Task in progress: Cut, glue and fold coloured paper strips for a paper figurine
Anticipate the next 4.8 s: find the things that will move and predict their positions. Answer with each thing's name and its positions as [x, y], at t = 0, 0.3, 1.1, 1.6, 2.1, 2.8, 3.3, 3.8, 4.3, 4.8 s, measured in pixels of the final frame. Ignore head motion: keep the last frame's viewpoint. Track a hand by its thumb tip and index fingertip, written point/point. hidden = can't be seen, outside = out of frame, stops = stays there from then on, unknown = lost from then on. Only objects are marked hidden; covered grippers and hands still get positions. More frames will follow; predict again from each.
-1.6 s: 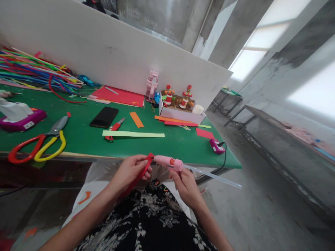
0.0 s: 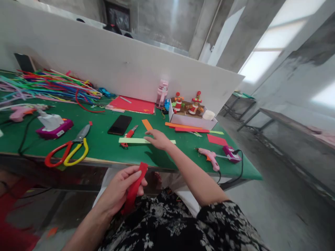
long red paper strip: [134, 189] [116, 184] [149, 182] [154, 186] [155, 186] [155, 189] [159, 182] [152, 181] [164, 171] [163, 172]
long light green paper strip: [142, 141] [149, 141] [165, 188] [169, 171] [169, 170] [169, 174] [168, 171] [172, 166] [189, 154] [207, 151]
left hand: [146, 171]/[144, 171] [125, 166]/[124, 167] [167, 165]/[160, 166] [168, 171]/[162, 170] [168, 171]/[165, 170] [171, 172]/[163, 176] [167, 168]/[163, 173] [161, 159]/[158, 164] [170, 145]/[165, 149] [167, 153]/[158, 153]
right hand: [144, 137]/[144, 136] [134, 141]/[134, 141] [165, 183]/[163, 188] [167, 170]/[172, 174] [167, 169]/[167, 172] [166, 170]/[166, 176] [166, 169]/[166, 173] [169, 165]/[168, 163] [171, 150]/[166, 148] [163, 152]/[161, 151]

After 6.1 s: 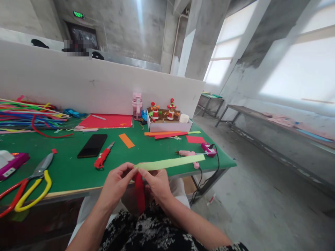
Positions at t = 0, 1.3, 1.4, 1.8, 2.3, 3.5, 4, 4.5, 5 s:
long red paper strip: [140, 191] [142, 172] [141, 173] [136, 185] [135, 190] [138, 196] [137, 198] [138, 198] [122, 151]
long light green paper strip: [171, 162] [172, 150] [174, 150] [173, 153] [180, 155] [148, 148] [150, 150] [151, 152] [156, 151]
left hand: [142, 167]/[137, 173] [139, 155]/[143, 154] [139, 156]/[143, 156] [141, 154]/[141, 154] [143, 154]/[137, 154] [140, 154]/[136, 160] [142, 157]/[138, 163] [145, 160]/[139, 164] [130, 155]/[130, 162]
right hand: [140, 168]/[138, 165] [147, 146]/[149, 144] [146, 146]/[149, 144] [145, 150]/[147, 150] [144, 153]/[144, 154] [137, 161]/[137, 166] [137, 163]/[141, 169] [141, 162]/[144, 168] [144, 162]/[148, 167]

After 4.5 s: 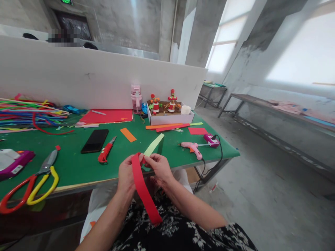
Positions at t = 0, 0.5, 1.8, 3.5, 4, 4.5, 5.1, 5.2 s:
long red paper strip: [142, 190] [124, 146] [124, 157] [147, 148] [151, 151] [157, 150] [146, 154] [145, 154]
long light green paper strip: [153, 145] [158, 144] [157, 152] [89, 195] [104, 166] [124, 166] [118, 181] [119, 181]
left hand: [147, 154]/[142, 158] [132, 149]/[132, 155] [150, 166]/[146, 168] [156, 165]/[152, 169] [152, 166]/[146, 176] [156, 184]/[146, 195] [148, 163]/[144, 163] [149, 165]/[145, 162]
right hand: [143, 155]/[147, 161] [147, 155]/[150, 160] [150, 168]/[145, 171] [151, 161]/[153, 163] [148, 165]/[149, 168] [151, 165]/[153, 167] [143, 173]/[143, 175] [143, 172]/[143, 175]

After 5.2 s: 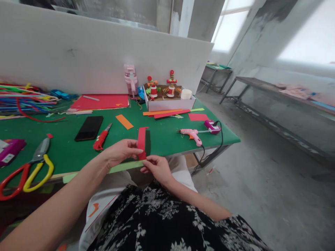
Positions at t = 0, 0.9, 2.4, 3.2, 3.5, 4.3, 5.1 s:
long red paper strip: [142, 142] [127, 200] [129, 172] [129, 165] [100, 174] [102, 187] [135, 139]
long light green paper strip: [116, 168] [97, 169] [126, 136] [136, 140] [131, 135] [164, 181] [164, 177]
left hand: [146, 152]/[143, 150] [142, 169]/[148, 165] [149, 154]/[144, 158] [144, 153]/[141, 159] [142, 153]/[140, 156] [140, 160]/[148, 158] [145, 137]/[146, 134]
right hand: [140, 160]/[142, 162] [144, 154]/[144, 160] [145, 148]/[144, 152] [141, 155]/[140, 157] [141, 155]/[140, 159] [147, 150]/[146, 158] [148, 133]/[143, 132]

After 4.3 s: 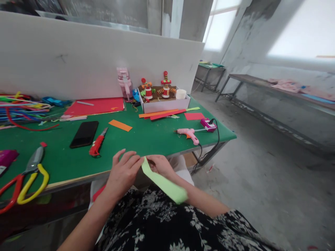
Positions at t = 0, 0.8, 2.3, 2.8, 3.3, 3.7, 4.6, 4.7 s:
long red paper strip: [99, 193] [131, 142] [144, 168] [144, 165] [127, 126] [115, 122] [93, 171] [89, 167]
long light green paper strip: [163, 183] [162, 178] [172, 136] [170, 132] [173, 135] [165, 132] [146, 130] [146, 130]
left hand: [137, 163]/[146, 160] [141, 139]/[142, 136] [134, 142]/[135, 143] [137, 145]/[141, 146] [139, 143]/[133, 146] [142, 146]/[137, 146] [141, 153]/[137, 155] [141, 152]/[137, 155]
right hand: [144, 153]/[143, 161] [143, 136]/[139, 135] [144, 137]/[144, 137] [141, 139]/[143, 137] [140, 143]/[139, 141] [139, 147]/[139, 148] [140, 150]/[144, 152] [140, 150]/[145, 151]

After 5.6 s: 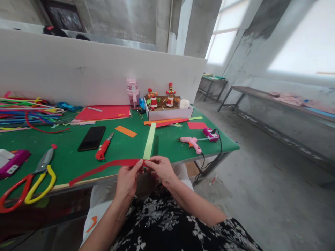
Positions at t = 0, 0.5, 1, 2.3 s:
long red paper strip: [106, 166] [130, 160] [111, 164] [108, 168]
long light green paper strip: [150, 141] [154, 145] [149, 148] [133, 210]
left hand: [145, 159]/[143, 161] [113, 159]/[109, 164] [145, 161]/[142, 164] [139, 164]/[147, 164]

